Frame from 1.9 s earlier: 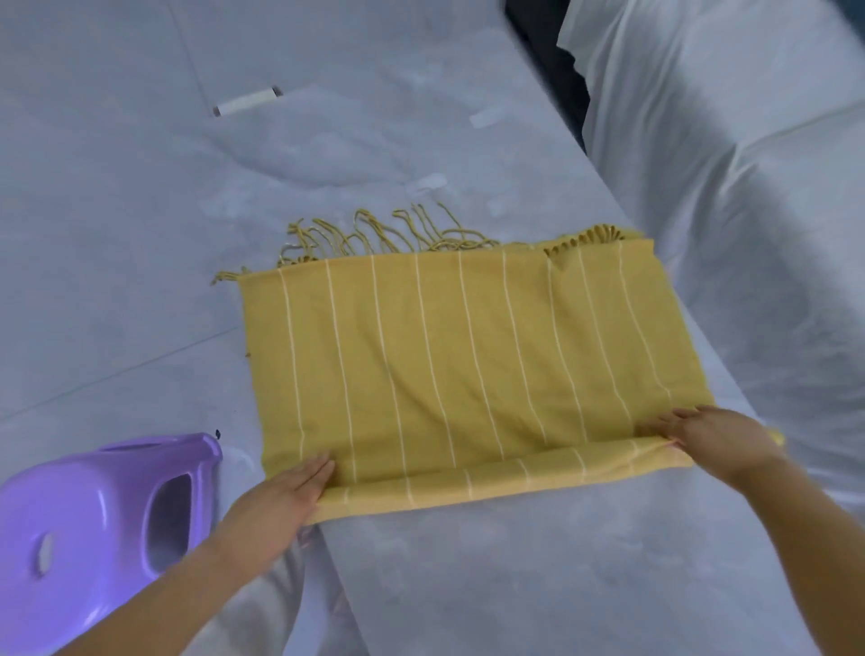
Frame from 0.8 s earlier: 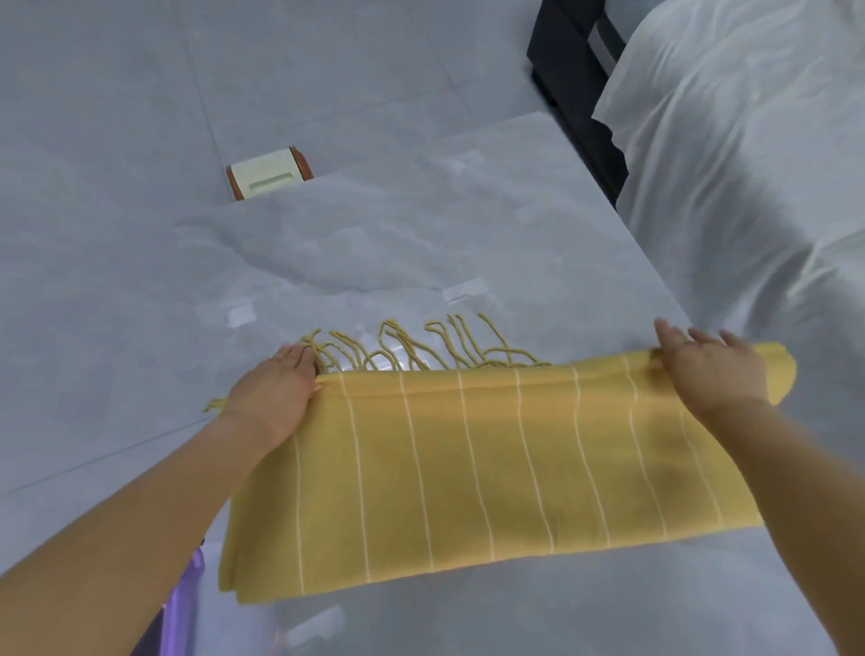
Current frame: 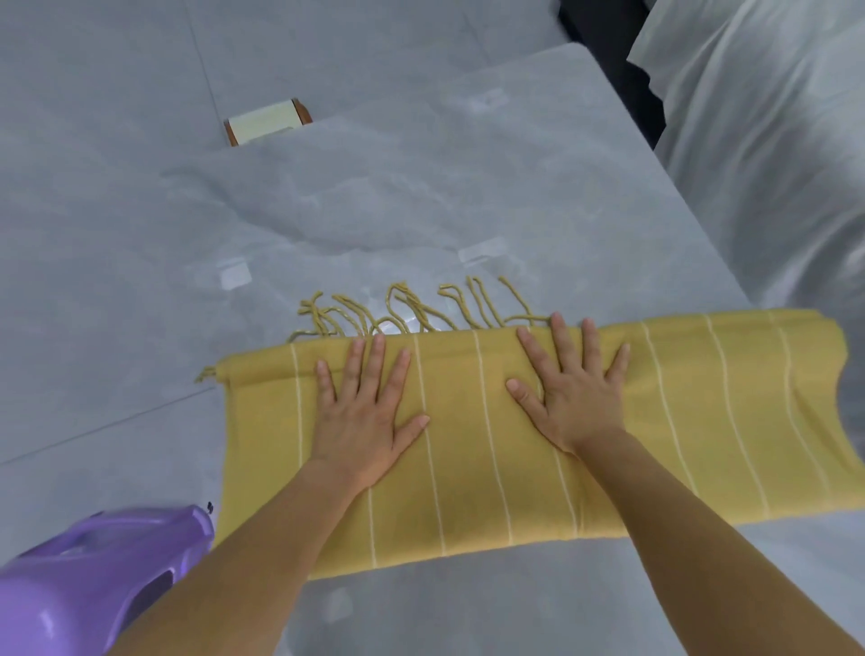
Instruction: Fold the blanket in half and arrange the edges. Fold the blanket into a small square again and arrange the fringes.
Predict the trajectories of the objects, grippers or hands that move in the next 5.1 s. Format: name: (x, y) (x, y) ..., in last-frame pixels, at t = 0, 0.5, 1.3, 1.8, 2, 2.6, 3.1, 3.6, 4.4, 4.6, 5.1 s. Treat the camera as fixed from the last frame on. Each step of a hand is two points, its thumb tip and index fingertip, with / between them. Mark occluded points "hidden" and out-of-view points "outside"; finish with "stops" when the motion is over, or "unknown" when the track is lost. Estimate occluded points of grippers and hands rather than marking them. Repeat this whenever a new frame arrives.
yellow striped fringed blanket: (520, 440) (520, 437) (484, 468) (458, 462) (462, 467) (505, 483) (637, 493) (619, 474) (611, 462) stops
left hand: (422, 410)/(397, 349) (330, 597)/(325, 494) (265, 495)/(204, 435) (303, 463)/(274, 395) (265, 465)/(212, 415) (285, 509)/(285, 421) (608, 497)/(588, 404) (552, 452)/(522, 375) (567, 415)/(561, 359) (567, 414)/(561, 357) (531, 468)/(479, 397)
right hand: (512, 376)/(529, 325) (441, 569)/(447, 473) (364, 528)/(406, 451) (352, 420)/(401, 361) (333, 458)/(391, 393) (356, 482)/(391, 432) (619, 457)/(544, 460) (555, 506)/(568, 519) (534, 538)/(552, 480) (556, 527)/(571, 477) (554, 528)/(569, 480)

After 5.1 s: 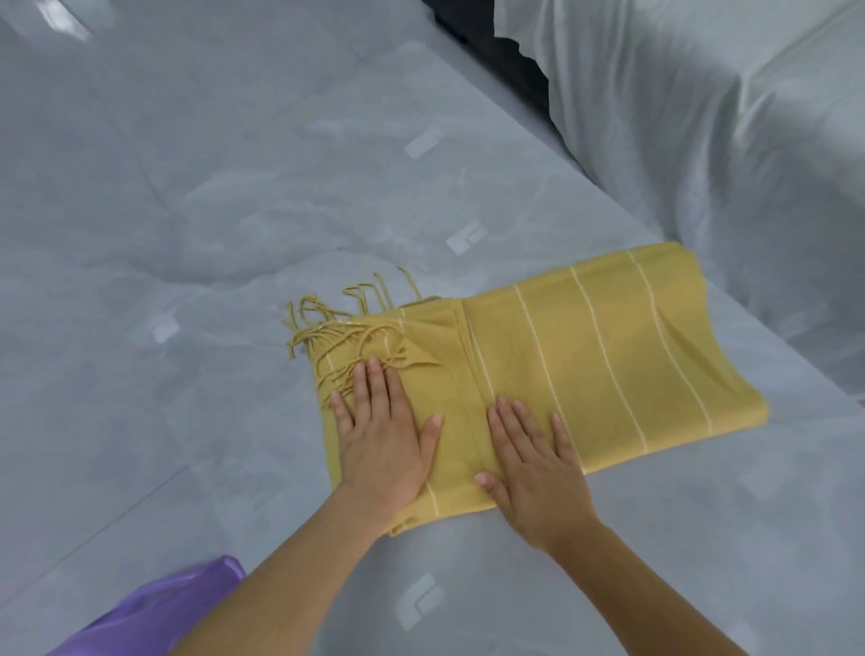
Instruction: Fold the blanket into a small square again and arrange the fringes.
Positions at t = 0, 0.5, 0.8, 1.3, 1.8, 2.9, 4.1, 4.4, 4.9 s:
yellow striped fringed blanket: (514, 381) (511, 386) (512, 388) (506, 381) (508, 385) (414, 395) (403, 416) (403, 414) (403, 428)
left hand: (437, 409)/(384, 364) (487, 337)/(464, 289) (514, 350)/(470, 301) (500, 367)/(463, 332) (514, 359)/(465, 311) (343, 374)/(306, 335) (378, 369)/(364, 325) (378, 376)/(362, 330) (379, 428)/(333, 377)
right hand: (479, 459)/(498, 416) (534, 419)/(555, 380) (586, 406)/(610, 366) (653, 391)/(724, 360) (666, 388)/(731, 381) (369, 441)/(377, 407) (343, 473)/(400, 393) (355, 466)/(402, 386) (414, 421)/(463, 348)

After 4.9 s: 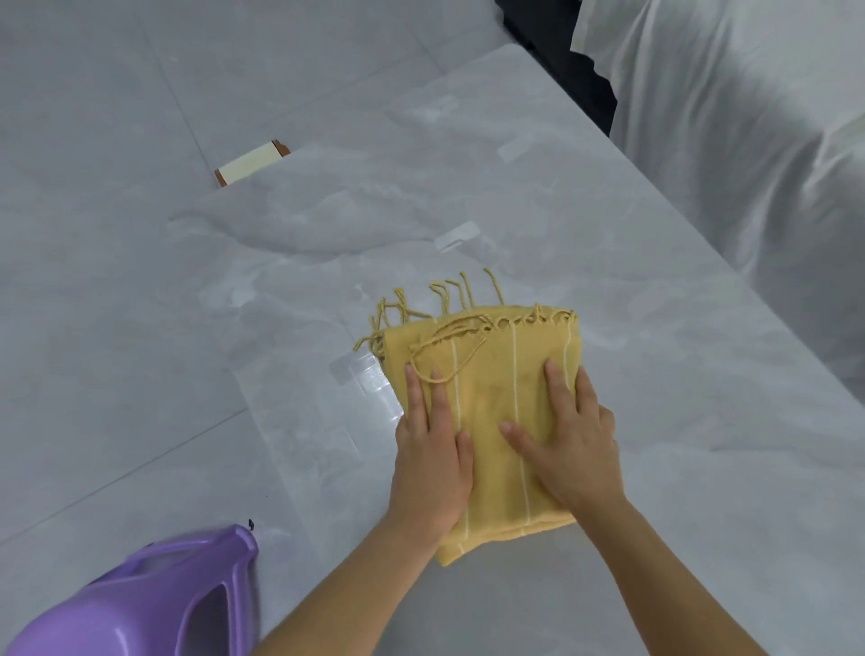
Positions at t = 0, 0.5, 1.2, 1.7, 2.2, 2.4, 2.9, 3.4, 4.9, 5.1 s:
yellow striped fringed blanket: (493, 426) (502, 442) (485, 416) (486, 431) (491, 436) (488, 433) (500, 439) stops
left hand: (470, 423)/(432, 367) (452, 380)/(417, 340) (448, 316)/(443, 340) (426, 312)/(428, 316) (476, 312)/(458, 306) (460, 303)/(454, 310) (514, 324)/(497, 323) (486, 303)/(487, 308) (536, 308)/(536, 311) (558, 311)/(534, 329)
right hand: (504, 421)/(557, 356) (509, 347)/(522, 320) (459, 293)/(463, 300) (462, 319)/(468, 313) (471, 292)/(471, 295) (504, 251)/(499, 241) (507, 342)/(510, 325) (527, 306)/(529, 298) (565, 269)/(557, 319) (562, 284)/(553, 326)

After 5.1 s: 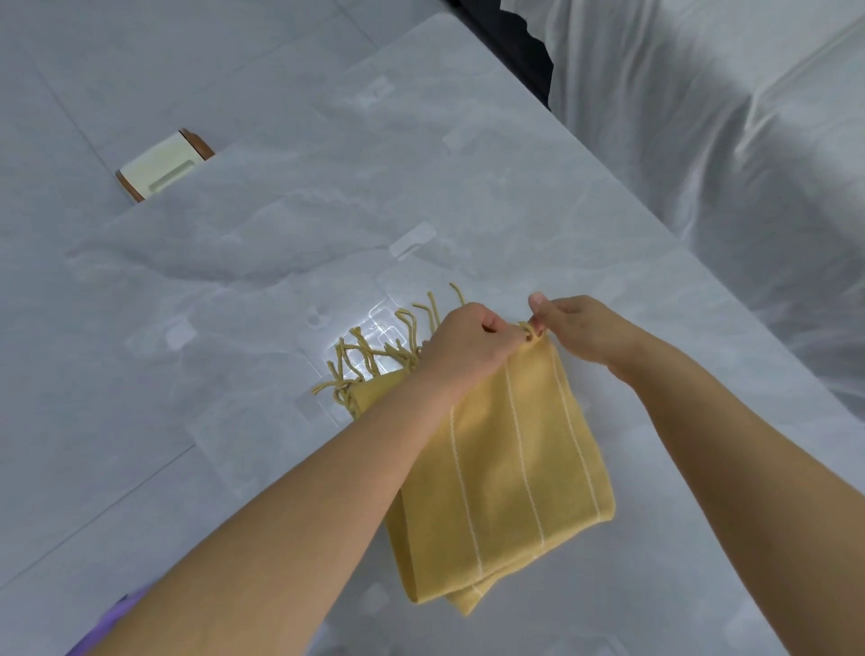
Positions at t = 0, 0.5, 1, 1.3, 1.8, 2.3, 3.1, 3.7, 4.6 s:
yellow striped fringed blanket: (489, 460) (489, 456) (477, 456) (471, 455) (483, 442) (481, 454) (489, 460) (480, 459) (469, 465)
left hand: (532, 326)/(508, 343) (525, 313)/(501, 326) (483, 303)/(475, 311) (454, 289)/(454, 285) (481, 231)/(469, 256) (523, 307)/(507, 317) (524, 309)/(513, 311) (473, 450)/(506, 414) (476, 514)/(459, 408)
right hand: (531, 291)/(525, 333) (553, 288)/(546, 329) (512, 370)/(526, 365) (523, 375)/(529, 367) (471, 421)/(496, 374) (456, 506)/(470, 429) (469, 511)/(473, 448) (472, 457)/(493, 391) (481, 439)/(497, 376)

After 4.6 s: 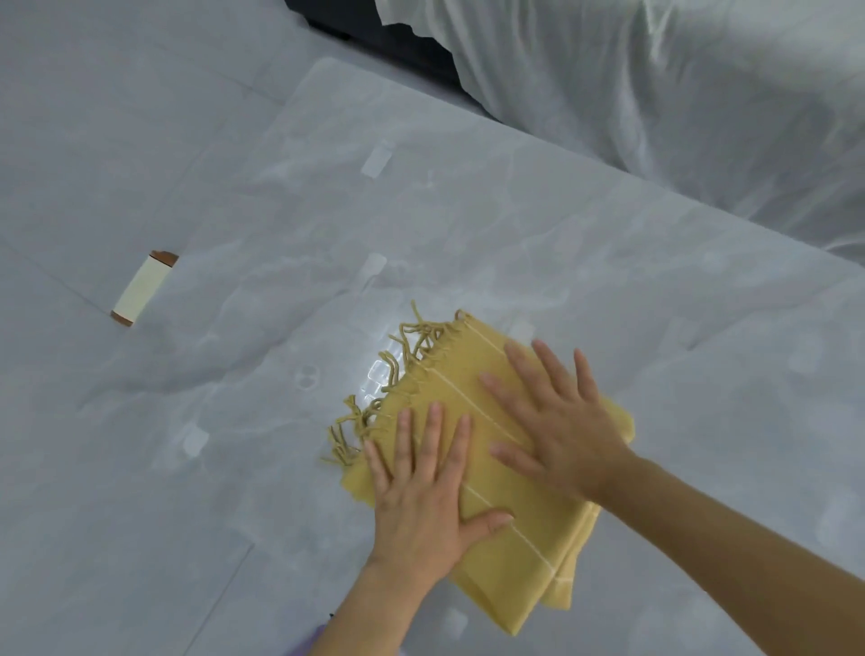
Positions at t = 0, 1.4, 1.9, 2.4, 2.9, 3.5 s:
yellow striped fringed blanket: (487, 467) (499, 460) (492, 450) (436, 343) (348, 165) (343, 147)
left hand: (510, 511)/(460, 415) (481, 444)/(450, 383) (491, 468)/(460, 406) (432, 350)/(414, 297) (346, 162)/(334, 114) (327, 174)/(320, 137)
right hand: (487, 438)/(484, 372) (530, 547)/(525, 474) (495, 516)/(526, 469) (440, 386)/(470, 346) (350, 185)/(390, 163) (329, 182)/(362, 155)

